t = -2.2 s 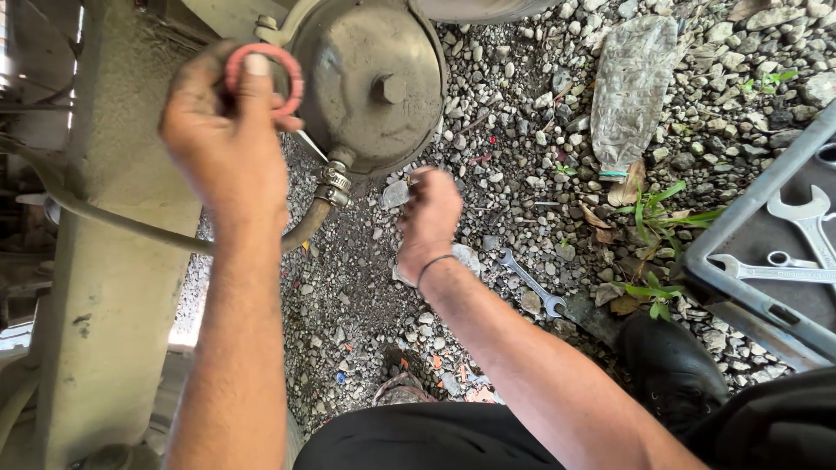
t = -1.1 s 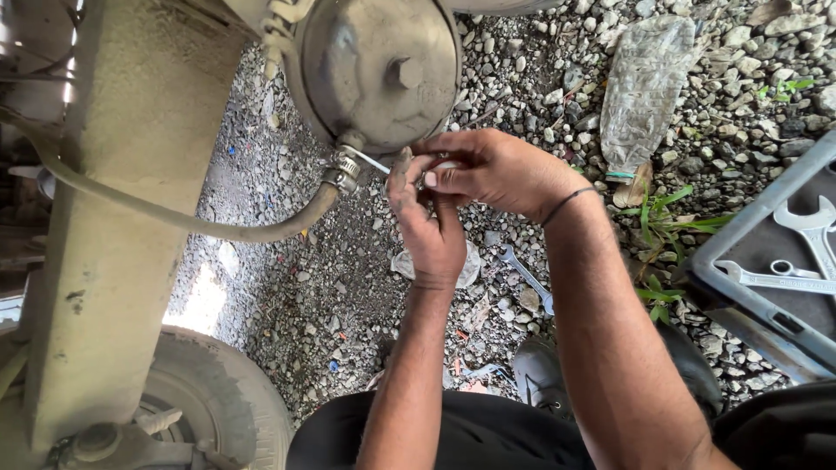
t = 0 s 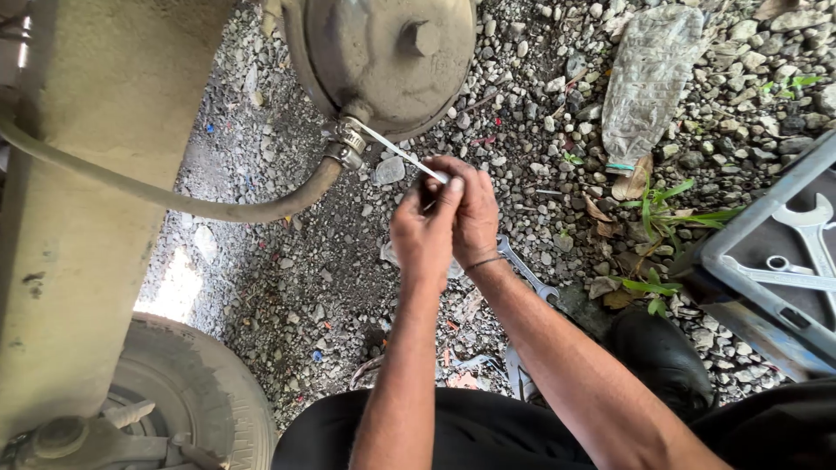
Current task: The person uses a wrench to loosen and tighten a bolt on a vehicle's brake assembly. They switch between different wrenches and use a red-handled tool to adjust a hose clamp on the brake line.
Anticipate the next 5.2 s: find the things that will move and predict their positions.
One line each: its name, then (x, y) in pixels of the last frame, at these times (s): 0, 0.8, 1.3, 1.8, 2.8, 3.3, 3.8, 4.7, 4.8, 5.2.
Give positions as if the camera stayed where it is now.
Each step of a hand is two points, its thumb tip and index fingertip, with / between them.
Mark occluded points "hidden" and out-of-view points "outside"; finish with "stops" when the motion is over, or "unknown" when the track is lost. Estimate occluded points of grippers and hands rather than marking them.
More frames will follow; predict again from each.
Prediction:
red spool of white thread seal tape: (438, 181) (237, 103) (194, 16) outside (530, 61) (545, 124) (428, 180) (450, 185) (451, 180) (432, 176)
left hand: (454, 186)/(437, 182) (262, 112)/(213, 94) (244, 43)/(173, 22) (255, 43)/(149, 31) (440, 169)/(431, 157) (425, 160)/(431, 150) (450, 173)/(439, 164) (473, 197)/(412, 167) (474, 194)/(421, 165) (448, 185)/(418, 164)
right hand: (434, 186)/(435, 165) (434, 112)/(423, 118) (207, 25)/outside (190, 4)/outside (588, 49)/(534, 21) (568, 72)/(537, 116) (467, 154)/(452, 170) (466, 194)/(455, 190) (470, 190)/(458, 182) (460, 178)/(442, 161)

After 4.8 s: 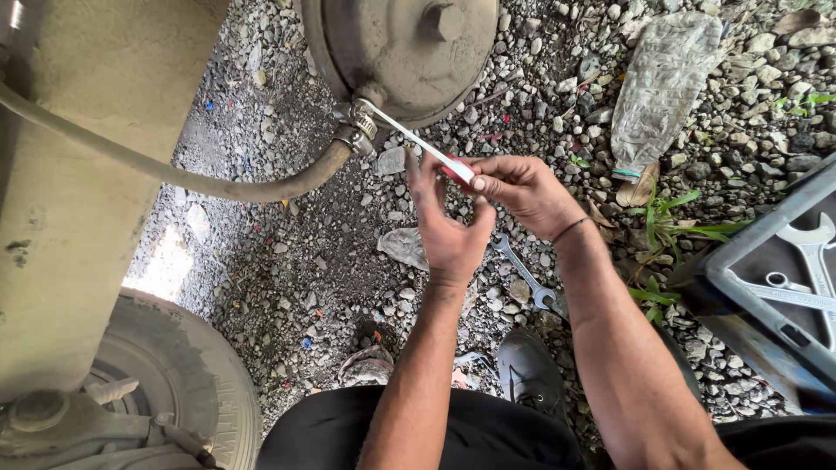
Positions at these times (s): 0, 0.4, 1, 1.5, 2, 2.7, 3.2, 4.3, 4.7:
red spool of white thread seal tape: (458, 172) (439, 167) (421, 155) (413, 148) (274, 93) (294, 17) (458, 52) (418, 166) (270, 83)
left hand: (481, 189)/(429, 154) (455, 177)/(425, 154) (433, 171)/(408, 141) (429, 155)/(416, 144) (313, 103)/(271, 80) (330, 35)/(262, 11) (308, 95)/(252, 75) (432, 156)/(434, 169) (301, 86)/(258, 71)
right hand: (477, 184)/(465, 175) (469, 170)/(451, 152) (435, 171)/(424, 154) (443, 172)/(434, 156) (454, 156)/(443, 151) (263, 53)/outside (465, 69)/(459, 58) (445, 184)/(435, 175) (472, 139)/(467, 121)

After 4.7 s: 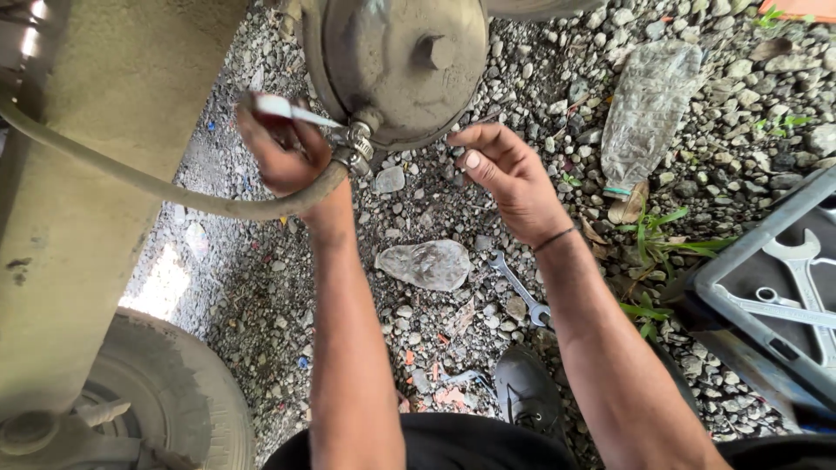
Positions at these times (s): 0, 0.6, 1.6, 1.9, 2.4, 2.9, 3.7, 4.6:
red spool of white thread seal tape: (272, 107) (277, 43) (480, 161) (466, 169) (429, 168) (376, 173) (280, 79) (445, 159)
left hand: (301, 110)/(260, 96) (314, 54)/(238, 25) (504, 169)/(478, 146) (496, 179)/(439, 151) (457, 183)/(404, 154) (369, 171)/(369, 169) (319, 106)/(265, 82) (453, 171)/(449, 155)
right hand: (465, 159)/(460, 143) (270, 73)/(284, 37) (505, 180)/(490, 159) (495, 147)/(472, 141) (442, 168)/(434, 162) (411, 190)/(403, 178) (285, 100)/(294, 78) (469, 180)/(447, 164)

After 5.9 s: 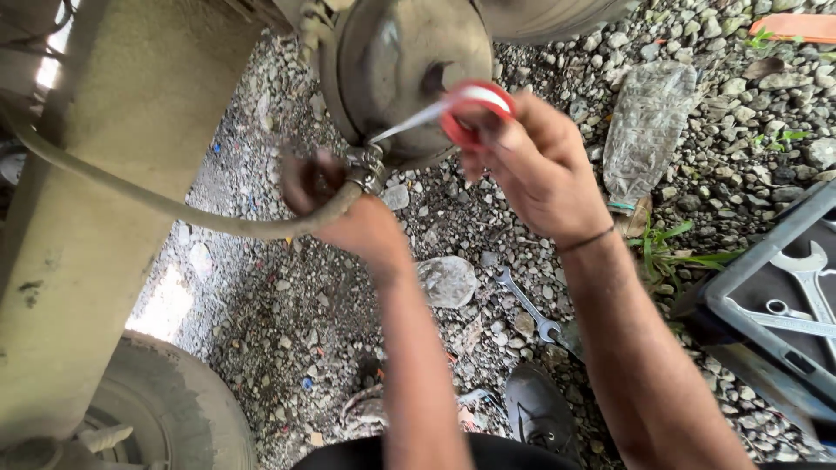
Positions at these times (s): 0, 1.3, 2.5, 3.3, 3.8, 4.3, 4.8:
red spool of white thread seal tape: (477, 115) (271, 76) (525, 191) (234, 123) (247, 59) (313, 38) (400, 9)
left hand: (327, 156)/(293, 150) (306, 87)/(234, 89) (540, 195)/(516, 180) (246, 122)/(206, 110) (290, 82)/(189, 102) (317, 142)/(300, 130) (457, 107)/(322, 55)
right hand: (498, 129)/(468, 125) (379, 102)/(374, 72) (537, 206)/(524, 193) (482, 167)/(467, 169) (265, 96)/(265, 57) outside (431, 76)/(412, 48)

